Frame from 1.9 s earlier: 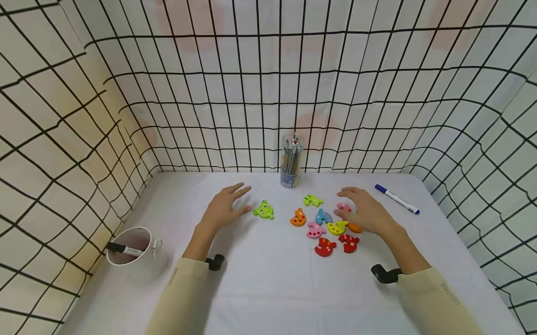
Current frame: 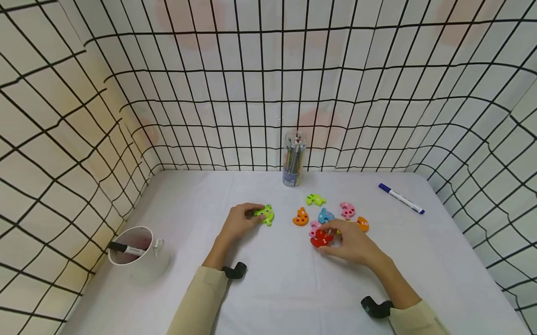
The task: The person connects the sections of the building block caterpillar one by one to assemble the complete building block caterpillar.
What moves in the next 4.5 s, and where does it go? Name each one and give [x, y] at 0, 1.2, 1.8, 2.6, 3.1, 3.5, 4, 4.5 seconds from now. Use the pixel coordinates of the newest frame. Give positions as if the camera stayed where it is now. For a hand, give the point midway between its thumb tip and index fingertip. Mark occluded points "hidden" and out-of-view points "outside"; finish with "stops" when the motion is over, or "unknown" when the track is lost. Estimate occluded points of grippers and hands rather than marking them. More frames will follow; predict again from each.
red caterpillar block: [321, 239] [279, 222] [276, 224] [271, 225] stops
right hand: [323, 240] [279, 222] [277, 225] [283, 219] [303, 214] [301, 216] [302, 217] [295, 222]

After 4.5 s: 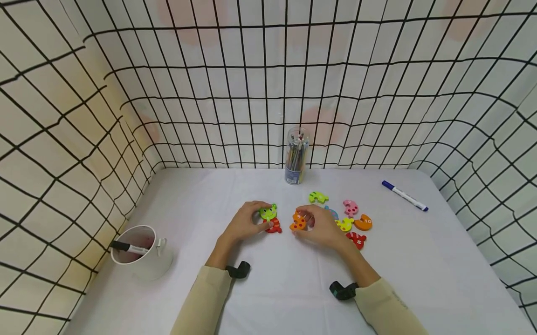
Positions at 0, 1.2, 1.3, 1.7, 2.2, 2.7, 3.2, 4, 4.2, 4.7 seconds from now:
orange caterpillar block: [299, 221] [282, 228] [282, 228] [281, 229] [280, 231] stops
pink caterpillar block: [324, 227] [324, 227] [324, 227] [323, 227] [321, 227] [321, 228] [320, 230] [313, 226] [311, 223] [297, 220]
right hand: [299, 220] [282, 229] [282, 229] [289, 226] [317, 228] [321, 228] [319, 230] [314, 227] [312, 224] [297, 222]

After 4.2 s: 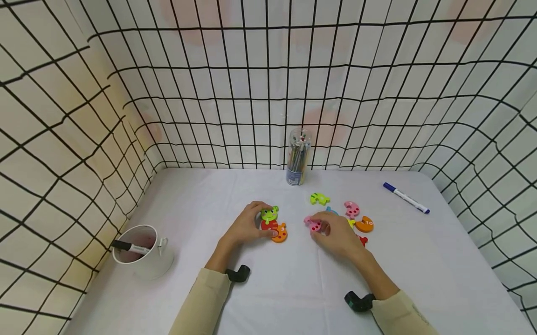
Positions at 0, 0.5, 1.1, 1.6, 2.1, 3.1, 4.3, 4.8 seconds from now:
pink caterpillar block: [313, 224] [298, 221] [287, 222] [287, 224] stops
right hand: [313, 226] [299, 223] [288, 225] [289, 228] [290, 226] [319, 199] [316, 201] [314, 204]

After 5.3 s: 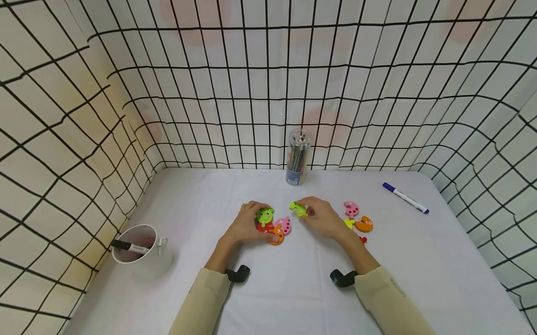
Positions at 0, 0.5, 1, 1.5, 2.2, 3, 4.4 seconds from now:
lime green caterpillar block: [299, 209] [291, 215] [291, 219] [290, 217] stops
blue caterpillar block: [330, 215] [330, 215] [330, 215] [330, 215] [330, 216] [321, 219] [304, 219]
right hand: [301, 210] [293, 216] [294, 220] [299, 216] [329, 215] [323, 220] [303, 219]

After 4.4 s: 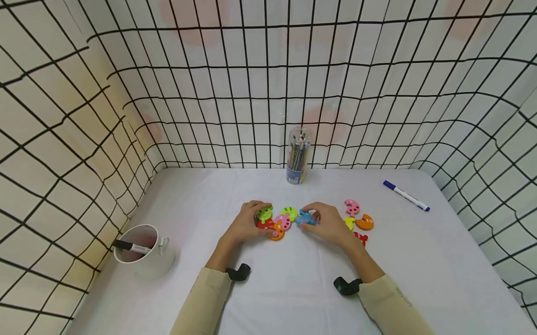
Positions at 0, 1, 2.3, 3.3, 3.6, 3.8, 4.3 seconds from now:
yellow caterpillar block: [349, 223] [349, 223] [344, 225] [337, 226] [336, 227] [333, 228] [316, 227]
right hand: [304, 218] [300, 222] [348, 224] [338, 225] [338, 227] [334, 227] [318, 227]

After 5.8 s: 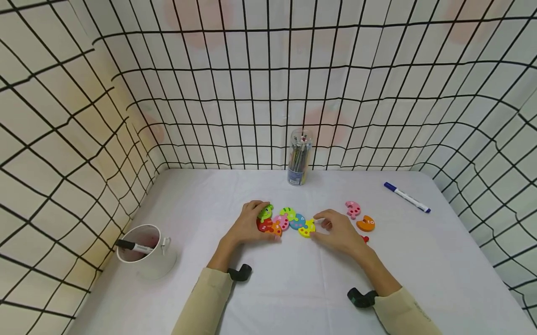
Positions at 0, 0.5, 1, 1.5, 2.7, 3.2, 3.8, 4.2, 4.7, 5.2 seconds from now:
red caterpillar block: [366, 239] [366, 239] [361, 240] [361, 240] [330, 211] [318, 215] stops
right hand: [316, 227] [347, 230] [358, 239] [358, 242] [328, 215] [317, 219] [315, 221] [315, 221] [329, 216] [351, 208]

